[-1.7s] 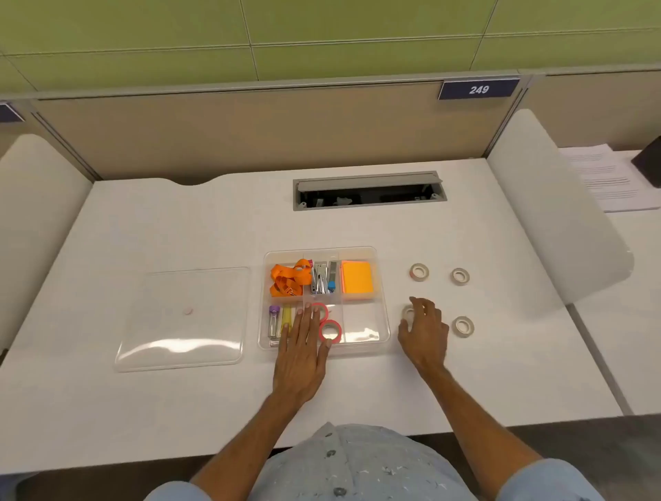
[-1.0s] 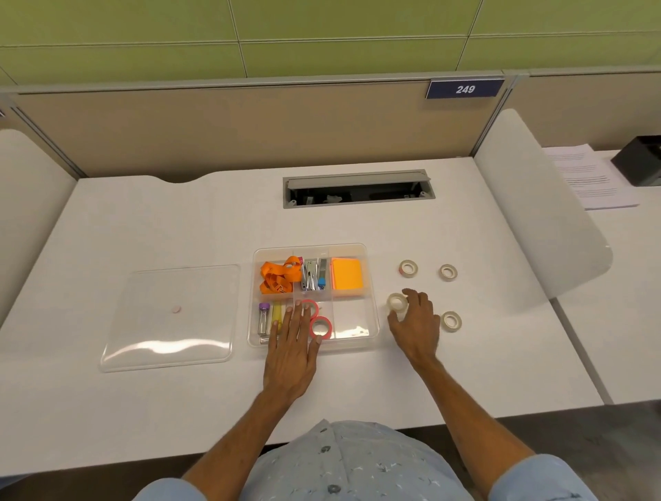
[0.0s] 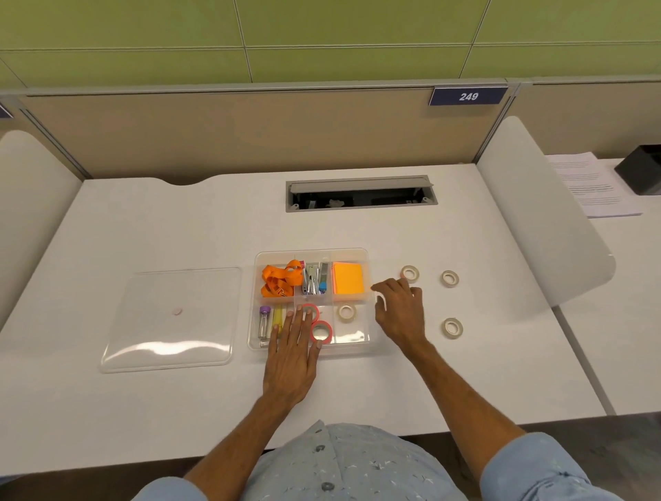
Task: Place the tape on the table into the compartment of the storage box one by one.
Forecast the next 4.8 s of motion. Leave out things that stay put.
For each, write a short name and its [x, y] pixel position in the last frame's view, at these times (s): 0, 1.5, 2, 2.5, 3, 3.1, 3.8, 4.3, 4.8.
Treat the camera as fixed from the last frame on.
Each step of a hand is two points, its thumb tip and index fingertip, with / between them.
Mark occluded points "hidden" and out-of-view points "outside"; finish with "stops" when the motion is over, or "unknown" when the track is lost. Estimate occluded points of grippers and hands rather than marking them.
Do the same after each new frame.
small beige tape roll: [409, 274] [359, 329] [351, 326] stops
small beige tape roll: [451, 327] [451, 327] [451, 327] [443, 320] [378, 301] [366, 308] [361, 309] stops
small beige tape roll: [449, 278] [449, 278] [449, 278] [449, 278] [449, 278] [449, 278] [449, 278] [429, 282] [402, 308]
right hand: [386, 298]/[379, 286] [354, 332]/[356, 320] [418, 312]/[414, 301] [443, 337]/[444, 318] [374, 310]/[377, 293] [363, 313]/[364, 297] [406, 300]/[407, 281] [426, 302]/[428, 282] [407, 319]/[401, 305]

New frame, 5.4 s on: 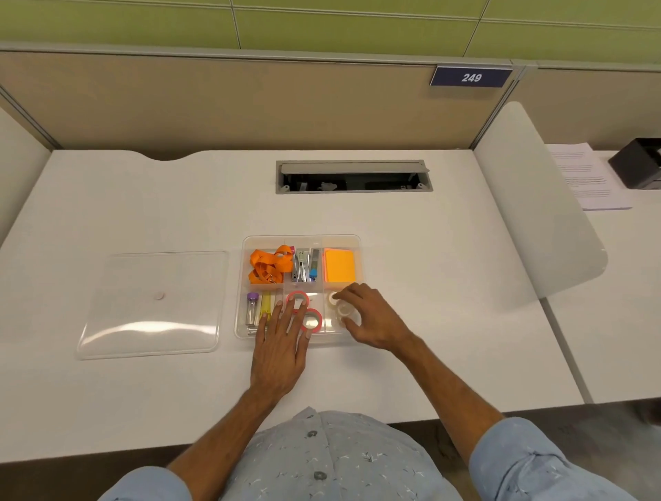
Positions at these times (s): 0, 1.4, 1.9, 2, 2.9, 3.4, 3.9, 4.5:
right hand: [341, 321]/[337, 299] [337, 315]/[329, 299] [343, 302]/[349, 295] [343, 304]/[347, 296] [335, 305]/[337, 291] [328, 301]/[341, 294] [329, 298]/[343, 292] [348, 318]/[348, 298]

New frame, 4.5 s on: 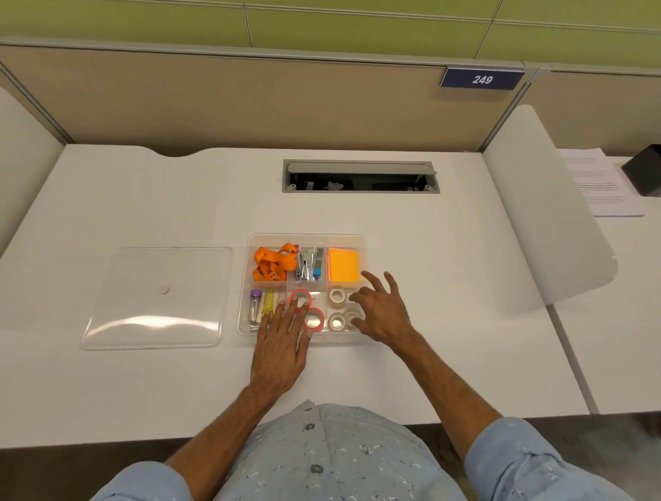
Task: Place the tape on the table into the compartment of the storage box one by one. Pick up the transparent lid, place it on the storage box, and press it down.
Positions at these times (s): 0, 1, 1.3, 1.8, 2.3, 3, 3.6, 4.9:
small beige tape roll: [352, 315] [352, 314] [351, 316] [350, 319] [343, 320] [338, 320] stops
left hand: [308, 333]/[302, 305] [309, 333]/[303, 304] [309, 333]/[302, 304] [308, 333]/[304, 305] [309, 333]/[302, 305] [309, 333]/[303, 304] [309, 333]/[301, 303] [167, 360]/[169, 341]
right hand: [350, 318]/[351, 298] [346, 309]/[353, 306] [337, 313]/[348, 307] [356, 312]/[357, 305] [345, 316]/[352, 314] [351, 318]/[355, 311] [347, 316]/[352, 310] [205, 347]/[191, 330]

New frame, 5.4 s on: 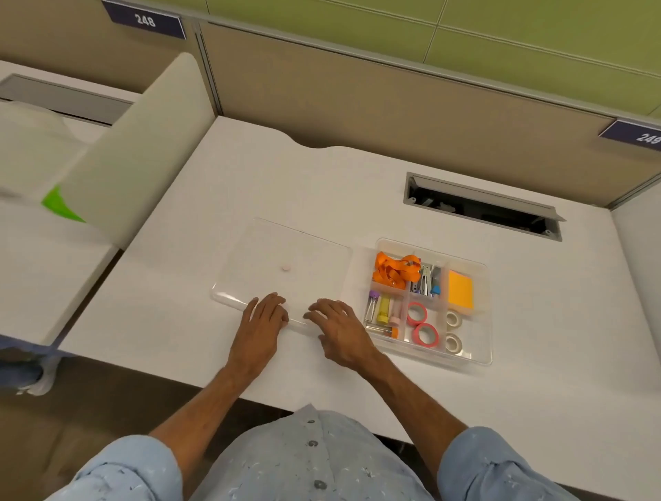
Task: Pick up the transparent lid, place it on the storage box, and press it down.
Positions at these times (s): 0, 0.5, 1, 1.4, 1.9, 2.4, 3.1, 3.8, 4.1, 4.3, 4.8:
transparent plastic lid: [284, 272] [275, 261] [315, 239] [380, 255] [425, 291] [426, 302] [431, 301] [430, 299] [433, 299] stops
left hand: [276, 322]/[282, 318] [265, 285]/[263, 269] [261, 240]/[240, 216] [316, 246]/[319, 223] [374, 286]/[369, 264] [378, 293]/[368, 273] [382, 292]/[371, 270] [399, 328]/[398, 299] [414, 329]/[401, 298] [414, 329]/[401, 298] [412, 277]/[401, 250]
right hand: [321, 334]/[307, 310] [338, 276]/[324, 259] [393, 238]/[386, 232] [456, 251]/[462, 246] [507, 302]/[506, 289] [506, 319]/[505, 302] [504, 313]/[503, 312] [463, 342]/[476, 315] [461, 341]/[473, 314] [464, 341]/[475, 314] [474, 285]/[481, 264]

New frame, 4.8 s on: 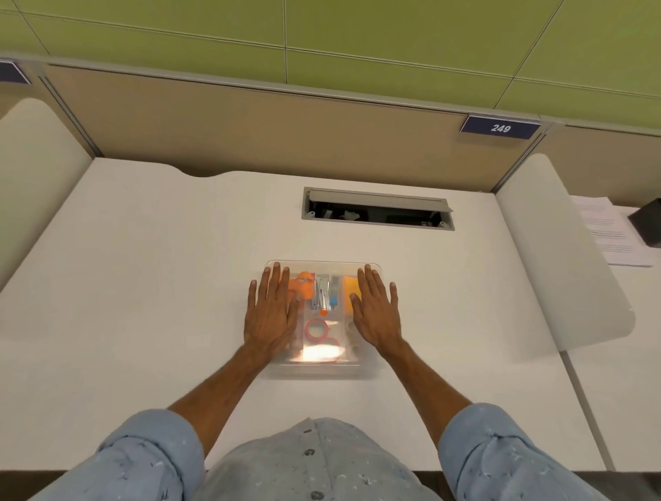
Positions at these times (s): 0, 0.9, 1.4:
left hand: [294, 297]/[283, 271] [301, 290]/[289, 261] [306, 287]/[291, 260]

